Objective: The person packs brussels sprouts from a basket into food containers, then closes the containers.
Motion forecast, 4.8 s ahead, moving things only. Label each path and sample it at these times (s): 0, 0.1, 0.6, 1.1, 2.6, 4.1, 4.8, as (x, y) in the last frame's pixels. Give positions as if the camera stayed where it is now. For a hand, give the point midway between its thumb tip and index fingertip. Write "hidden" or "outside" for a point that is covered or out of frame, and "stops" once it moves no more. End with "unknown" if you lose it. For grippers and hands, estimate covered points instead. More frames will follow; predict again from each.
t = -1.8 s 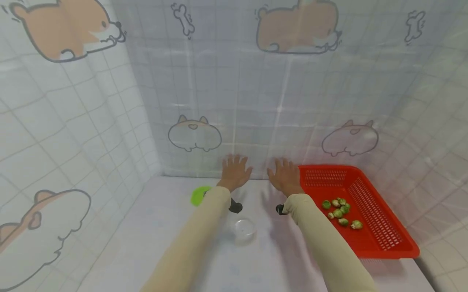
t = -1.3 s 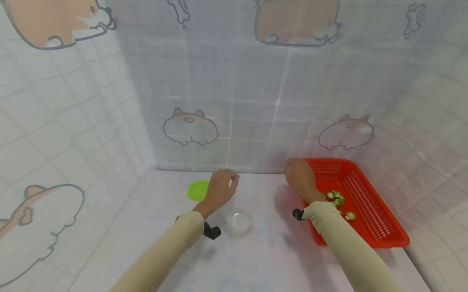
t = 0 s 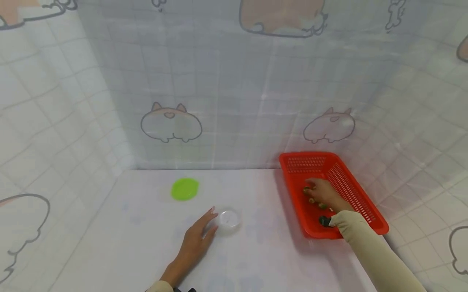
brussels sprout: (306, 191) (306, 191) (307, 189) (305, 190) (303, 183) (231, 203) (221, 215)
right hand: (299, 187) (299, 189) (297, 193) (296, 192) (298, 183) (225, 205) (212, 219)

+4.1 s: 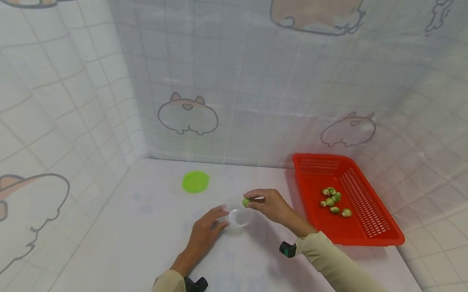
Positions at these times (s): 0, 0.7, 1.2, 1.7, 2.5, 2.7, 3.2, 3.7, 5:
brussels sprout: (246, 202) (234, 212) (232, 212) (230, 212) (229, 214) stops
left hand: (221, 222) (221, 221) (220, 221) (214, 212) (216, 216) stops
right hand: (239, 204) (224, 215) (222, 215) (222, 216) (223, 211) (232, 205) (275, 188) (310, 185) (324, 191)

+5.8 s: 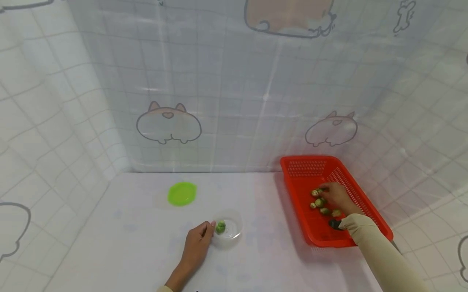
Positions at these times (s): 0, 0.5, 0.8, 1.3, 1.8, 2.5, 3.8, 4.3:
brussels sprout: (320, 191) (320, 191) (320, 189) (319, 187) (317, 187) (313, 189) (278, 192) (253, 204)
right hand: (313, 192) (313, 190) (313, 188) (312, 186) (310, 185) (306, 188) (273, 191) (249, 202)

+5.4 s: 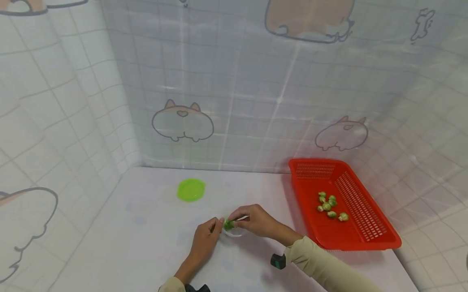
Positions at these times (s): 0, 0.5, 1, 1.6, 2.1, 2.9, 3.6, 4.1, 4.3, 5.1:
right hand: (225, 225) (220, 230) (220, 232) (220, 232) (219, 232) (220, 231) (235, 221) (255, 210) (263, 205) (299, 191)

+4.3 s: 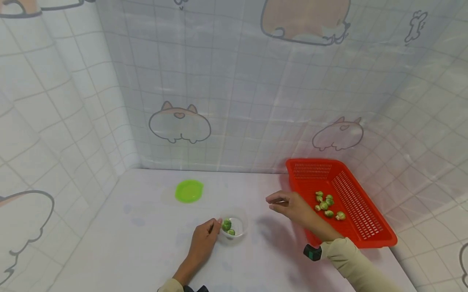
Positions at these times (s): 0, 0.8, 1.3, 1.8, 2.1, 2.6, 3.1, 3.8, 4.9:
right hand: (262, 206) (297, 191) (310, 187) (315, 187) (315, 191) (313, 192) (312, 193) (313, 193) (311, 188)

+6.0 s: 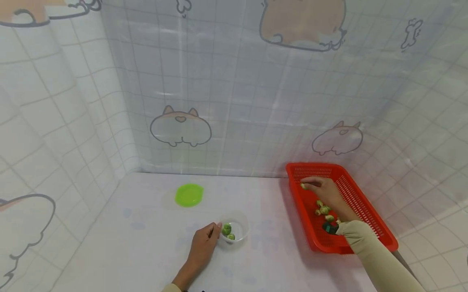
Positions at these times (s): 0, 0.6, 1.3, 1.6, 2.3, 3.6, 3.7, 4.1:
brussels sprout: (303, 186) (279, 191) (255, 204) (248, 209) (237, 223) (235, 231) (235, 231) hidden
right hand: (297, 184) (272, 191) (247, 204) (240, 208) (229, 224) (223, 240) stops

